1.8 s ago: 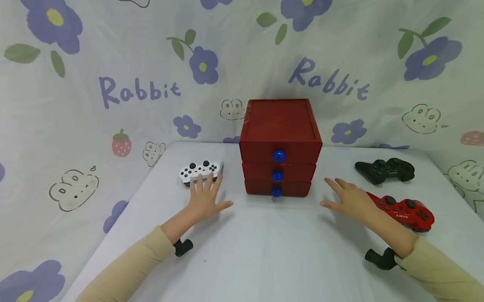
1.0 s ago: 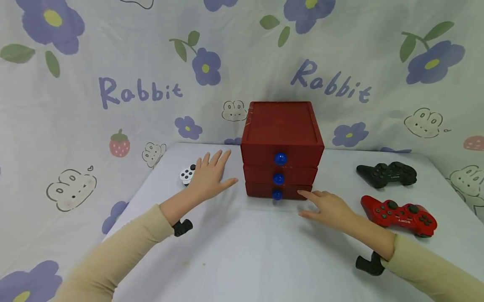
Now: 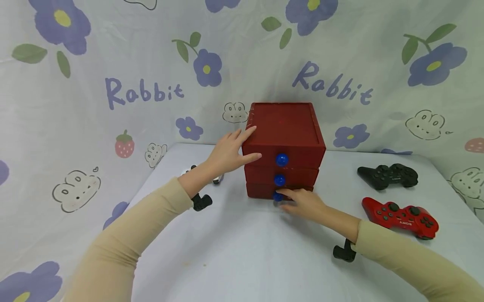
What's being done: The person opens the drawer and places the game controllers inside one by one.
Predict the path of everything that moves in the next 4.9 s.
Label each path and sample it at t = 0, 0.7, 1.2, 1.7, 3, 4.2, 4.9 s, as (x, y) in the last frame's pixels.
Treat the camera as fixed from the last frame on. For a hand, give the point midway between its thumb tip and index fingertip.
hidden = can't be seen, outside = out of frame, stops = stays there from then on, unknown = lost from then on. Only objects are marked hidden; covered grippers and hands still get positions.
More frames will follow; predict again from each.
red drawer with blue knob: (277, 192) (276, 191) (276, 192) (277, 197) (277, 209) (277, 226) (277, 235)
right hand: (271, 202) (266, 199) (265, 201) (266, 207) (266, 223) (267, 244) (267, 255)

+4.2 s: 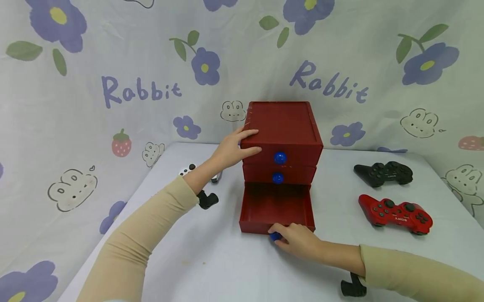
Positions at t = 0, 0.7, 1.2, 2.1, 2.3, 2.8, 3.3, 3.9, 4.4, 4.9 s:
red drawer with blue knob: (275, 223) (275, 232) (276, 236) stops
red game controller: (397, 214) (397, 214) (397, 214) (397, 214) (397, 214) (397, 214) (396, 214) (392, 208) (389, 197) (381, 192)
right hand: (265, 242) (265, 252) (265, 258) (365, 197) (382, 200) (385, 212) (383, 214) (380, 208) (376, 195) (367, 190)

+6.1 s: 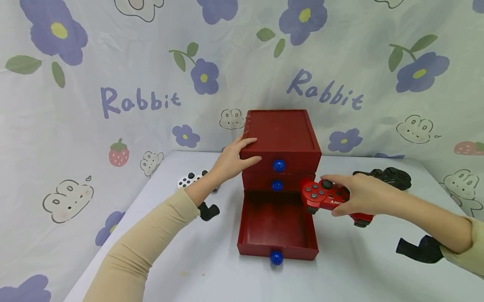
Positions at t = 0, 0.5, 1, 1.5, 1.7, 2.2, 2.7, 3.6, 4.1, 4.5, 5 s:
red game controller: (337, 199) (312, 205) (290, 210) (282, 214) (281, 215) (279, 216) (279, 219) (280, 220) (280, 216) stops
right hand: (321, 197) (297, 205) (275, 210) (266, 215) (264, 217) (263, 217) (262, 220) (264, 220) (267, 248) (266, 267) (264, 264)

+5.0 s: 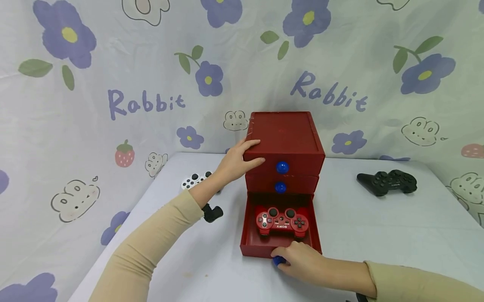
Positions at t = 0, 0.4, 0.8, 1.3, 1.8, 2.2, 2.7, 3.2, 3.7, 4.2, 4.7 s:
red drawer with blue knob: (279, 248) (279, 237) (280, 231) (279, 219) (279, 208) (279, 202) stops
right hand: (267, 265) (267, 251) (268, 244) (268, 231) (267, 218) (267, 210) (268, 206) (262, 210) (268, 189) (270, 189) (270, 201)

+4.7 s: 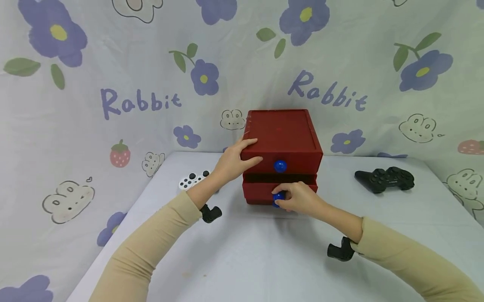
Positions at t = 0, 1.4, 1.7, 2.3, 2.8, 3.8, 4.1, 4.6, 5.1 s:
red drawer with blue knob: (279, 191) (280, 208) (280, 214) (281, 226) stops
right hand: (267, 201) (267, 225) (268, 233) (268, 246) (273, 252) (377, 151) (381, 164) (377, 176) (375, 181)

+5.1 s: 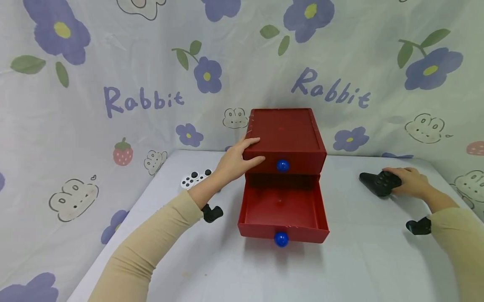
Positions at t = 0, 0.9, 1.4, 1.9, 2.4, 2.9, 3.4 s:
black game controller: (389, 182) (383, 176) (371, 160) (324, 167) (280, 205) stops
right hand: (380, 182) (367, 173) (353, 157) (300, 164) (262, 209) (262, 204) (260, 226)

